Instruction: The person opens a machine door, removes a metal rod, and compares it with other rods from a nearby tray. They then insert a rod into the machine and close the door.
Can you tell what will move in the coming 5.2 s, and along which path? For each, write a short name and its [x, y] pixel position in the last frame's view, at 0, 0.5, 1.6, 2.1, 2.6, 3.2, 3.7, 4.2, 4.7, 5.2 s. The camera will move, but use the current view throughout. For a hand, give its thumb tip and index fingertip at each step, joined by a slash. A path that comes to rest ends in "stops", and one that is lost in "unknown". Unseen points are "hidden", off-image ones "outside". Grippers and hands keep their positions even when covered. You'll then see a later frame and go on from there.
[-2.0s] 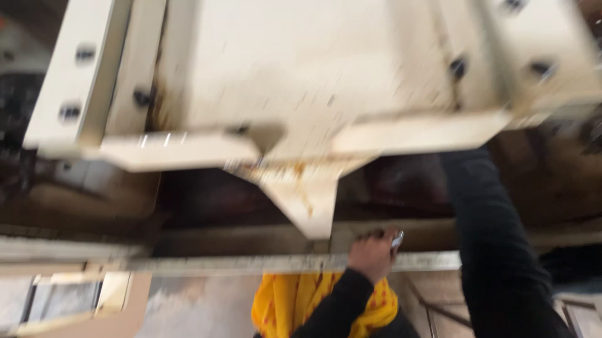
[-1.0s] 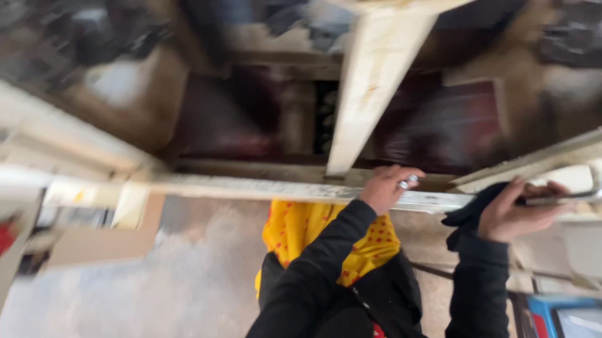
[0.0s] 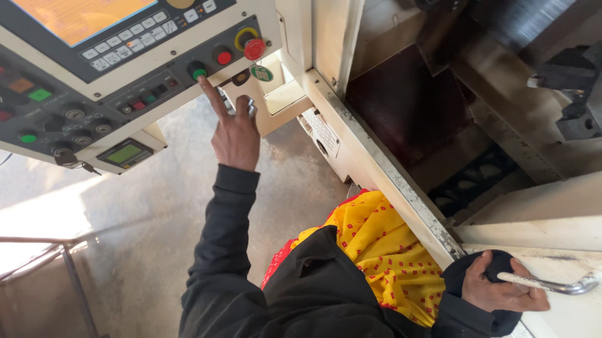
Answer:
cream sliding machine door with windows and handle: [329, 38] [329, 38] [398, 73] [463, 115] [471, 110] stops
cream sliding machine door with windows and handle: [550, 277] [556, 280] outside outside outside stops
black cloth: [484, 277] [480, 279] [472, 287] [464, 297] outside stops
shiny steel rod: [250, 110] [301, 59] [445, 169] [506, 275] [461, 331] outside outside outside outside outside
shiny steel rod: [230, 108] [294, 63] [429, 169] [488, 265] [449, 321] outside outside outside outside outside
left hand: [253, 110]/[247, 104] [307, 59]/[300, 43] [452, 179]/[459, 175] [500, 284]/[519, 282] outside outside outside outside outside outside
right hand: [487, 257]/[540, 283] [483, 257]/[527, 290] [468, 266]/[495, 269] [456, 299]/[487, 296] [413, 334]/[425, 318] outside outside outside outside outside

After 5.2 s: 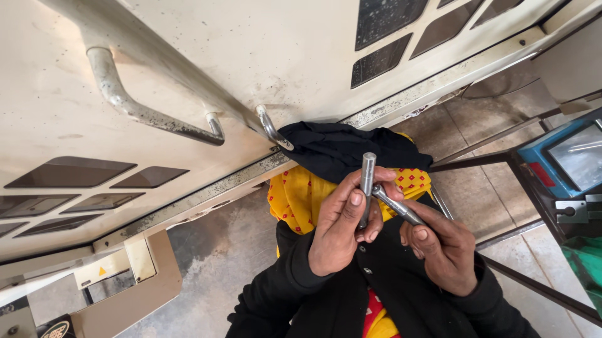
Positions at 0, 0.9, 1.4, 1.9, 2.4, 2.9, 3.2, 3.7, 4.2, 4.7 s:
shiny steel rod: [365, 192] [359, 198] [351, 196] [355, 191] [363, 189] [365, 191] [364, 191] [349, 186] [360, 190] [383, 189]
shiny steel rod: [404, 211] [396, 208] [392, 205] [395, 197] [397, 194] [396, 197] [396, 197] [389, 194] [360, 207] [364, 217]
left hand: [353, 192]/[389, 175] [382, 209]/[370, 168] [368, 202]/[365, 160] [348, 200]/[362, 154] [372, 206]/[359, 156] [378, 207]/[360, 156] [376, 210]/[361, 159] [350, 190]/[348, 147] [342, 185]/[364, 158] [359, 201]/[380, 168]
right hand: [419, 228]/[405, 200] [417, 221]/[391, 200] [418, 214]/[382, 202] [423, 208]/[384, 202] [422, 205]/[383, 201] [419, 203]/[381, 202] [420, 205]/[381, 204] [400, 215]/[390, 187] [383, 195]/[389, 180] [383, 193]/[380, 182]

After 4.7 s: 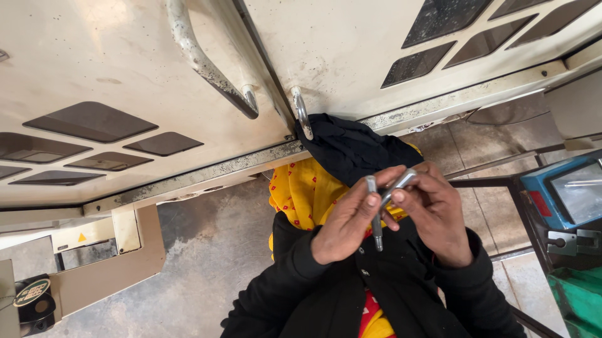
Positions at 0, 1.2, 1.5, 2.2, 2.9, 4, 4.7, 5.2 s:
shiny steel rod: [393, 191] [396, 228] [398, 230] [393, 229] [399, 226] [399, 233] [424, 205] [418, 210]
shiny steel rod: [375, 213] [343, 215] [343, 216] [343, 210] [346, 211] [348, 209] [362, 209] [360, 211]
left hand: [375, 196]/[397, 169] [324, 183]/[374, 191] [324, 188]/[375, 199] [318, 195]/[378, 195] [322, 185]/[382, 188] [324, 197]/[384, 191] [360, 193]/[376, 148] [345, 185]/[375, 150]
right hand: [393, 194]/[391, 184] [398, 237]/[394, 210] [402, 240]/[399, 211] [395, 238]/[392, 214] [405, 237]/[399, 210] [396, 237]/[398, 217] [434, 218]/[426, 187] [420, 228]/[417, 191]

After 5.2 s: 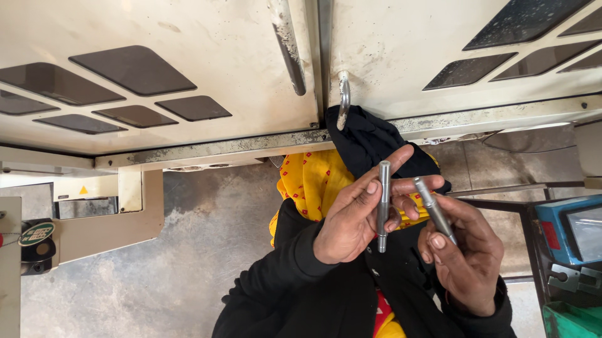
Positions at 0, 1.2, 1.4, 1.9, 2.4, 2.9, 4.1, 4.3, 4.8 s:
shiny steel rod: [438, 216] [413, 204] [414, 207] [414, 208] [433, 207] [433, 212] [436, 186] [458, 186] [407, 215]
shiny steel rod: [383, 207] [355, 206] [355, 209] [354, 209] [354, 217] [355, 199] [376, 181] [371, 180] [370, 193]
left hand: [374, 178]/[408, 149] [364, 197]/[372, 185] [367, 203]/[376, 192] [368, 205]/[376, 194] [374, 208]/[375, 199] [356, 190]/[379, 189] [387, 185]/[399, 176] [378, 177]/[380, 162] [355, 172]/[391, 164]
right hand: [438, 235]/[441, 198] [439, 221]/[451, 197] [438, 219]/[449, 197] [443, 220]/[456, 196] [467, 215]/[482, 196] [469, 213]/[470, 201] [444, 191]/[439, 179] [482, 166]/[456, 159] [405, 225]/[408, 196]

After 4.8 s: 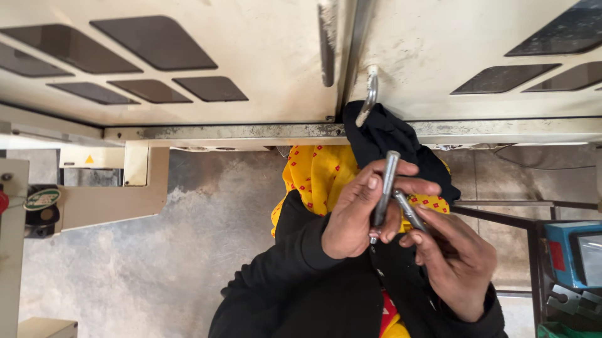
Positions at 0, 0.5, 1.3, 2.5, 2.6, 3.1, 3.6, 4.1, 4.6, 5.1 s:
shiny steel rod: [418, 223] [419, 227] [419, 232] [417, 229] [417, 229] [410, 228] [405, 227] [419, 227] [456, 249] outside
shiny steel rod: [384, 197] [387, 204] [386, 203] [391, 205] [390, 205] [389, 204] [386, 204] [387, 202] [396, 212] [349, 183]
left hand: [371, 174]/[408, 169] [373, 185]/[414, 183] [369, 188]/[413, 194] [376, 193]/[418, 204] [375, 193]/[417, 204] [373, 198]/[416, 201] [372, 202]/[415, 199] [368, 184]/[418, 180] [400, 195]/[414, 195] [353, 169]/[361, 160]
right hand: [414, 233]/[422, 204] [418, 239]/[426, 215] [421, 243]/[429, 221] [425, 243]/[431, 224] [424, 243]/[429, 225] [415, 244]/[421, 225] [411, 243]/[416, 226] [425, 240]/[420, 208] [451, 262]/[468, 246] outside

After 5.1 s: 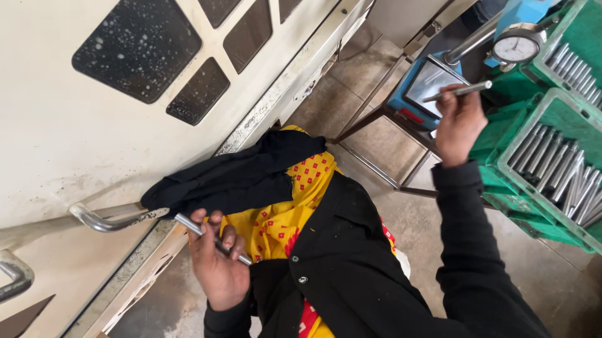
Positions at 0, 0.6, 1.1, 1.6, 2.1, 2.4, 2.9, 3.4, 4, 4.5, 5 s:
shiny steel rod: [458, 92] [452, 96] [452, 96] [459, 81] [459, 78] [459, 77] [462, 76] [290, 178] [266, 221] [246, 233] [248, 231]
shiny steel rod: [214, 239] [225, 238] [227, 239] [228, 246] [230, 245] [232, 244] [234, 241] [263, 202] [369, 141] [459, 93] [456, 95]
left hand: [203, 227]/[203, 214] [213, 226]/[216, 214] [215, 227]/[219, 215] [216, 233]/[221, 221] [219, 232]/[224, 219] [222, 231]/[226, 217] [224, 230]/[227, 214] [256, 193]/[256, 176] [258, 208]/[267, 191] [233, 221]/[242, 207] [234, 219]/[243, 205]
right hand: [447, 89]/[447, 88] [433, 103]/[444, 96] [431, 104]/[440, 100] [437, 89]/[447, 85] [439, 84]/[447, 80] [439, 83]/[447, 79] [439, 81]/[451, 79] [305, 200]/[306, 198] [362, 149]/[357, 145] [443, 98]/[452, 94] [433, 103]/[443, 99]

